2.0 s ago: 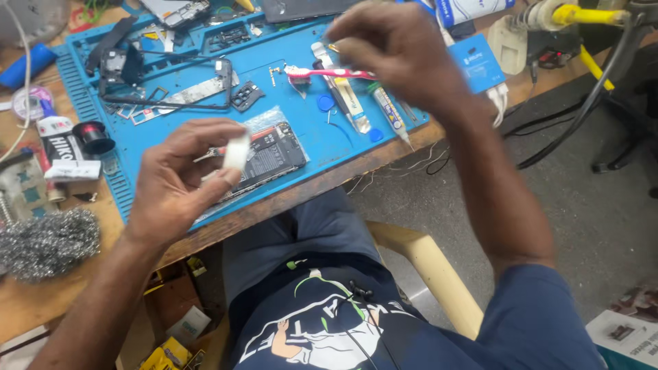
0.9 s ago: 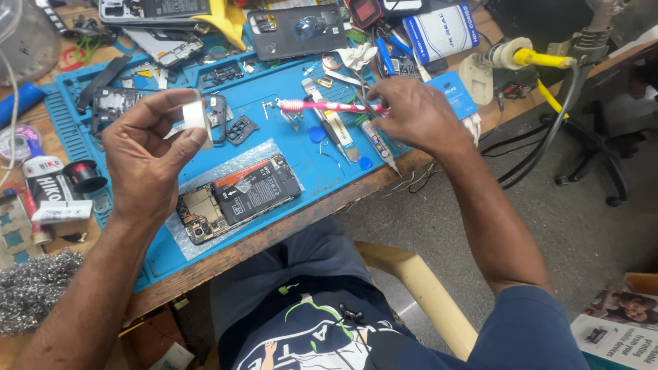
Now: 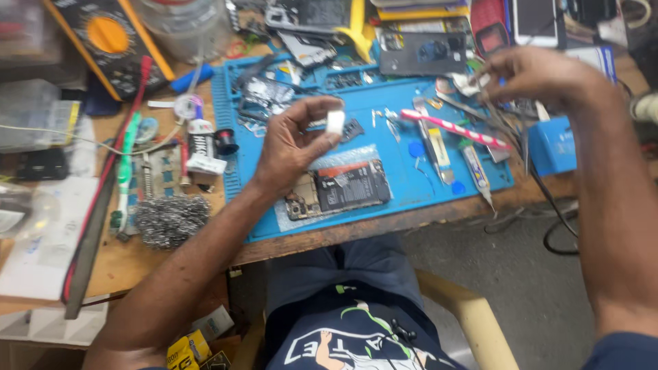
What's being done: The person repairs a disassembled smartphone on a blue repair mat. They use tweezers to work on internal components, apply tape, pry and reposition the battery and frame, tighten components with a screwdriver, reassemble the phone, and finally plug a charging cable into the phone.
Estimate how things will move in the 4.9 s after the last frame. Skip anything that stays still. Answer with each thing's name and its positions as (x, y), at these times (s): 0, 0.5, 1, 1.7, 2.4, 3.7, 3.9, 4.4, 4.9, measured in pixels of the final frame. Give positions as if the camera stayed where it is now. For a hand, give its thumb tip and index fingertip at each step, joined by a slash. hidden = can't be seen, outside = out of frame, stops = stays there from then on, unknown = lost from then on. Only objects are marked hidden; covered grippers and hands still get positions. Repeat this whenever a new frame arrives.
roll of clear tape: (335, 122) (324, 113) (332, 119) (327, 117) (342, 150) (351, 173) (352, 172) (355, 182) (353, 184)
small metal scissors: (483, 84) (423, 271) (430, 358) (466, 352) (402, 174) (389, 180) (390, 179) (391, 181) (469, 127)
left hand: (336, 138)/(337, 104) (327, 129)/(326, 97) (333, 137)/(332, 103) (331, 134)/(330, 102) (339, 165)/(352, 135) (350, 188)/(365, 158) (351, 189)/(366, 158) (351, 198)/(370, 158) (349, 194)/(364, 116)
right hand: (467, 106)/(456, 87) (421, 271)/(414, 259) (436, 362)/(420, 347) (474, 364)/(469, 354) (410, 205)/(407, 171) (404, 206)/(393, 183) (403, 208)/(394, 181) (406, 210)/(394, 187) (459, 129)/(461, 121)

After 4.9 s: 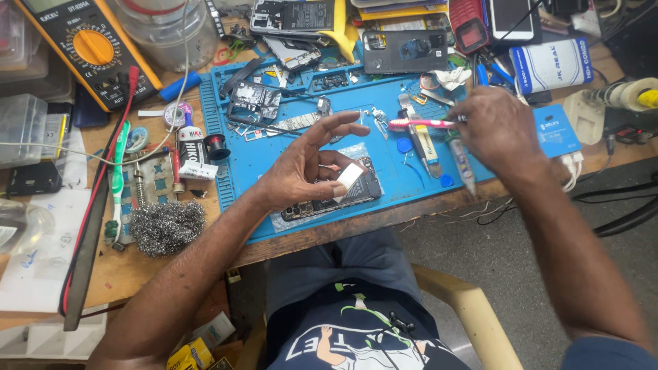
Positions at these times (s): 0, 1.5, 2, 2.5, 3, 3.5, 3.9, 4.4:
roll of clear tape: (347, 180) (238, 157) stops
small piece of clear tape: (366, 113) (387, 163) (359, 167) (361, 166) hidden hidden hidden hidden
left hand: (344, 190)/(355, 114) (347, 210)/(351, 175) (347, 214)/(349, 174) (341, 219)/(349, 177) (341, 221)/(348, 174) (337, 222)/(347, 177) (340, 222)/(345, 169) (341, 240)/(337, 180)
right hand: (447, 124)/(449, 116) (392, 163)/(393, 162) (369, 170)/(368, 163) (371, 167)/(370, 161) (366, 178)/(362, 170) (377, 178)/(355, 170) (384, 198)/(359, 166) (354, 233)/(352, 171)

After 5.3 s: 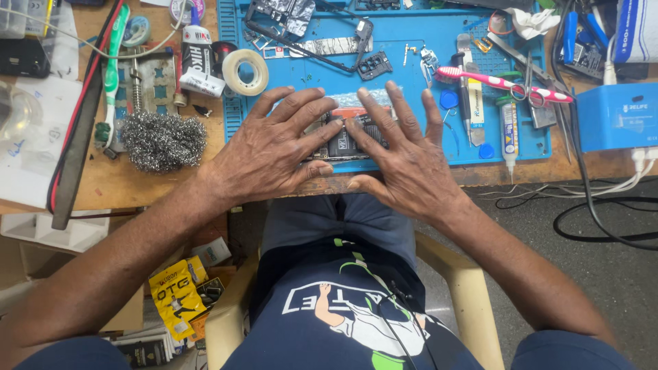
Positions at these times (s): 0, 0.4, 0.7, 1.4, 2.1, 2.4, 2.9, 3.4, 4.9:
black plastic phone frame: (307, 30) (307, 30) (307, 30) (307, 30) (307, 30) (320, 17) (349, 129) (347, 134) (183, 60)
left hand: (332, 172)/(335, 121) (337, 176)/(352, 120) (339, 175)/(351, 116) (299, 164)/(296, 101) (257, 124)/(238, 66) (263, 103)/(250, 48) (265, 116)/(266, 82) (304, 168)/(297, 106) (170, 130)/(139, 59)
right hand: (343, 187)/(349, 123) (371, 176)/(373, 113) (378, 177)/(383, 107) (382, 169)/(388, 98) (344, 77)/outside (359, 55)/outside (409, 154)/(393, 84) (405, 161)/(391, 92) (375, 165)/(355, 95)

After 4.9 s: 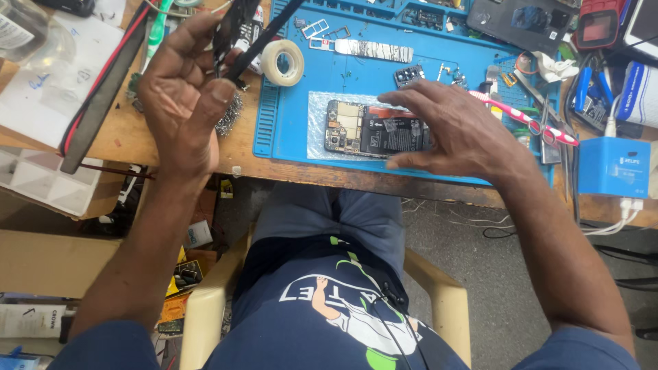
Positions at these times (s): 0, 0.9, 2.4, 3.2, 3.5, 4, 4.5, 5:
black plastic phone frame: (257, 26) (293, 42) (321, 39) (365, 41) (380, 40) (383, 41) (392, 52) (380, 138)
left hand: (228, 89)/(207, 18) (255, 113)/(232, 55) (265, 116)/(239, 55) (317, 94)/(335, 63) (327, 91)/(341, 66) (328, 90)/(341, 68) (338, 101)/(341, 54) (328, 139)/(364, 88)
right hand: (393, 170)/(389, 100) (381, 113)/(357, 83) (391, 120)/(373, 100) (378, 162)/(380, 101) (374, 159)/(376, 100) (376, 170)/(368, 112) (411, 164)/(403, 118) (405, 191)/(431, 126)

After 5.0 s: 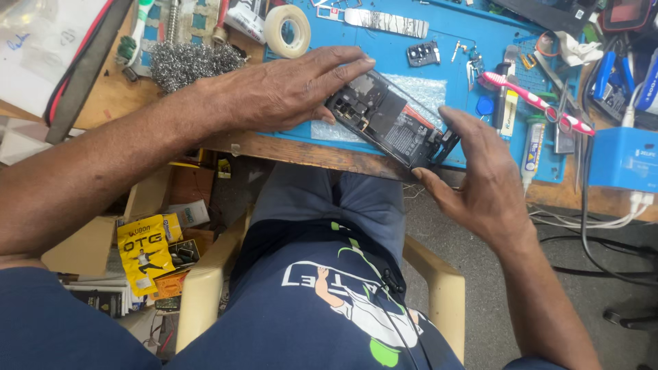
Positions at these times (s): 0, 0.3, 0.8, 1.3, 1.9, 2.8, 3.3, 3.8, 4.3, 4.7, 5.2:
opened smartphone with exposed battery: (387, 120) (386, 120) (393, 115) (406, 113) (415, 120) (418, 121) (410, 103) (406, 113) (408, 138) (415, 116) (422, 89)
black plastic phone frame: (391, 117) (386, 118) (393, 113) (406, 111) (415, 117) (418, 120) (410, 102) (406, 111) (408, 137) (415, 114) (422, 87)
left hand: (333, 117)/(375, 60) (327, 114)/(369, 62) (355, 142)/(374, 116) (389, 118)/(394, 84) (399, 125)/(408, 88) (396, 117)/(413, 91) (378, 104)/(381, 58) (370, 96)/(390, 51) (374, 103)/(405, 74) (386, 49)/(416, 73) (409, 40)/(430, 52)
right hand: (413, 175)/(445, 106) (403, 178)/(432, 104) (414, 175)/(440, 98) (424, 118)/(460, 54) (405, 104)/(434, 38) (408, 106)/(440, 42) (389, 158)/(433, 72) (389, 162)/(407, 84) (446, 100)/(455, 57) (459, 53)/(454, 52) (480, 38)/(476, 37)

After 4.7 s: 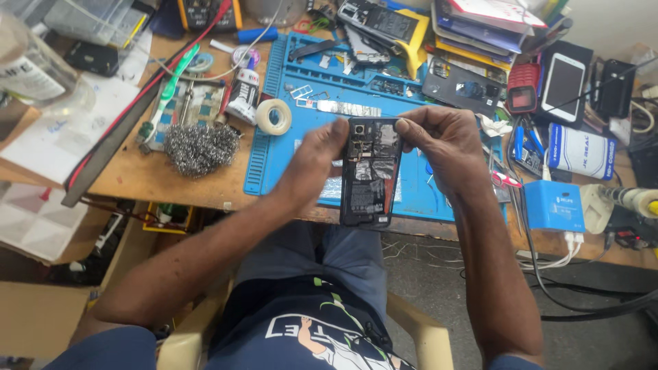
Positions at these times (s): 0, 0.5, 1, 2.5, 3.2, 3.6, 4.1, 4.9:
opened smartphone with exposed battery: (371, 173) (374, 153) (389, 121) (397, 151) (371, 163) (365, 159) (368, 160) (352, 152)
black plastic phone frame: (371, 172) (374, 152) (390, 120) (397, 149) (371, 160) (366, 154) (369, 154) (352, 148)
left hand: (343, 125)/(369, 142) (359, 119)/(376, 127) (359, 155)/(371, 157) (379, 160)/(392, 135) (343, 162)/(352, 150) (359, 153)/(366, 142) (366, 149)/(369, 139) (339, 142)/(339, 132)
right hand: (397, 127)/(394, 127) (410, 118)/(408, 117) (412, 126)/(408, 123) (413, 162)/(419, 142) (390, 180)/(400, 158) (376, 159)/(379, 150) (375, 156)/(378, 147) (369, 157)/(370, 144)

